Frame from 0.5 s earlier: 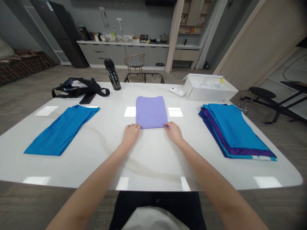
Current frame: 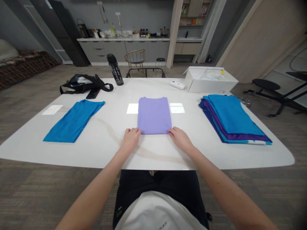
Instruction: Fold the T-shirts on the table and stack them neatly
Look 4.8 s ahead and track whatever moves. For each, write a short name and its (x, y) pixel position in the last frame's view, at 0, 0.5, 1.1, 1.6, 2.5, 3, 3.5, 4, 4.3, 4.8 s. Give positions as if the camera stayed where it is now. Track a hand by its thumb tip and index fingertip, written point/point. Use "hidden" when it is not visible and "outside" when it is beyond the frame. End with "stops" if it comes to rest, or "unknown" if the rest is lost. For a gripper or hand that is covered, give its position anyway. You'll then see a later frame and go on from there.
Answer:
lavender T-shirt: (154, 116) (156, 132) (156, 133) (156, 135) (209, 132) (284, 125) (237, 113) (232, 116) (238, 112) (227, 111)
left hand: (137, 135)/(142, 134) (141, 153)/(143, 152) (142, 111)/(139, 108) (144, 112)/(141, 110) (206, 102)/(206, 99) (279, 94)/(279, 92) (221, 90)/(218, 90) (226, 102)/(226, 98) (225, 114)/(226, 109) (222, 139)/(225, 138)
right hand: (170, 133)/(167, 133) (175, 150)/(172, 148) (166, 111)/(169, 109) (166, 111)/(167, 111) (249, 116)/(248, 114) outside (259, 88)/(259, 89) (236, 100)/(237, 97) (245, 114)/(244, 111) (247, 132)/(244, 130)

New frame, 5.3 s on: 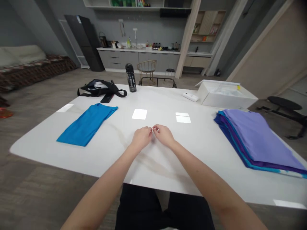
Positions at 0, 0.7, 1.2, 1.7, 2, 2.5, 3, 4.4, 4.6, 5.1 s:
blue T-shirt with logos: (88, 123) (82, 118) (130, 116) (159, 122) (159, 123) (164, 127) (164, 136) (170, 132) (173, 133) (166, 128)
left hand: (150, 132)/(151, 132) (97, 125)/(99, 126) (154, 126)/(155, 125) (156, 131)/(157, 131) (160, 136)/(162, 133) (165, 134)/(167, 136) (160, 136)/(163, 136) (159, 133)/(158, 136) (166, 145)/(166, 129) (156, 128)/(156, 128)
right hand: (155, 130)/(153, 129) (119, 129)/(117, 129) (164, 128)/(159, 125) (185, 133)/(184, 133) (175, 139)/(172, 136) (170, 149)/(172, 150) (172, 143)/(169, 135) (175, 132)/(174, 132) (177, 127)/(178, 134) (173, 136)/(173, 131)

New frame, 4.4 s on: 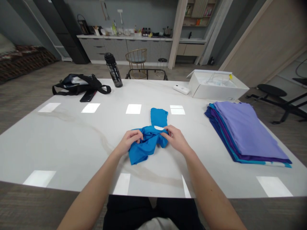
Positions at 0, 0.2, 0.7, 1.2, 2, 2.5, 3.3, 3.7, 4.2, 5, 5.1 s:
blue T-shirt with logos: (149, 137) (152, 139) (146, 133) (141, 135) (142, 128) (148, 137) (147, 142) (147, 139) (148, 135) (146, 138) (146, 139)
left hand: (142, 135)/(143, 138) (151, 148)/(152, 129) (139, 130)/(141, 129) (121, 118)/(131, 120) (144, 134)/(141, 123) (147, 162)/(152, 156) (150, 128)/(151, 130) (135, 119)/(135, 117) (122, 115)/(121, 115) (104, 119)/(104, 119) (106, 119)/(105, 119)
right hand: (162, 133)/(161, 132) (162, 127)/(164, 135) (159, 137)/(160, 131) (157, 139)/(158, 136) (170, 130)/(169, 127) (181, 126)/(183, 126) (170, 127)/(171, 126) (176, 126)/(182, 122) (195, 121)/(194, 119) (201, 125)/(203, 121) (201, 126)/(200, 122)

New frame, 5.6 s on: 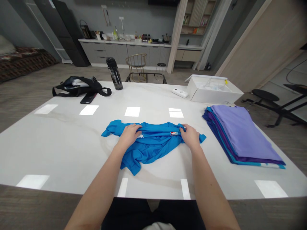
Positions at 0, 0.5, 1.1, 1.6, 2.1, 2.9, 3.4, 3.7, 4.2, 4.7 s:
blue T-shirt with logos: (148, 141) (148, 142) (150, 139) (149, 139) (145, 129) (146, 124) (143, 130) (146, 130) (148, 135) (148, 135)
left hand: (141, 131)/(142, 128) (142, 131)/(141, 128) (140, 115)/(140, 114) (141, 107)/(142, 107) (139, 90)/(136, 83) (140, 151)/(144, 150) (134, 170)/(140, 164) (131, 159)/(136, 158) (135, 172)/(134, 168) (123, 163)/(126, 162)
right hand: (181, 128)/(180, 126) (181, 126)/(178, 120) (177, 121)/(178, 120) (171, 107)/(172, 109) (162, 95)/(163, 89) (140, 163)/(142, 156) (161, 171)/(159, 171) (170, 169)/(166, 169) (194, 173)/(190, 171) (186, 172)/(182, 170)

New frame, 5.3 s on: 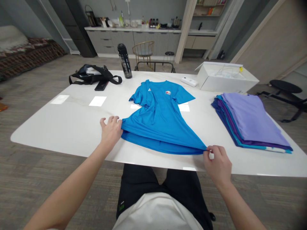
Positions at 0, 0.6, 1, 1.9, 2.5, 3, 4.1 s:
blue T-shirt with logos: (160, 118) (159, 119) (160, 119) (160, 121) (159, 125) stops
left hand: (120, 127)/(124, 125) (111, 134)/(116, 130) (116, 145)/(120, 141) (108, 147)/(112, 146) (105, 154)/(107, 151) (109, 156)/(111, 153) (145, 136)/(147, 134)
right hand: (207, 150)/(206, 148) (210, 152)/(208, 149) (210, 156)/(207, 152) (211, 157)/(210, 151) (216, 168)/(216, 168) (213, 167)/(211, 163) (179, 137)/(180, 137)

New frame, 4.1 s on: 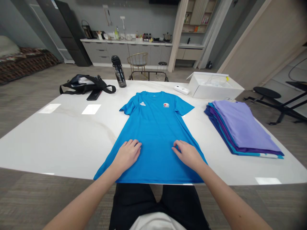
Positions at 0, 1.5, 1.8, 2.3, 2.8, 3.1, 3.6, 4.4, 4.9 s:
left hand: (140, 148)/(142, 146) (132, 98)/(131, 100) (134, 96)/(131, 97) (130, 99)/(128, 98) (127, 96)/(125, 99) (125, 94)/(122, 96) (121, 94)/(120, 93) (150, 91)/(145, 90) (155, 96)/(152, 93)
right hand: (175, 147)/(175, 148) (185, 101)/(186, 100) (182, 98)/(183, 100) stops

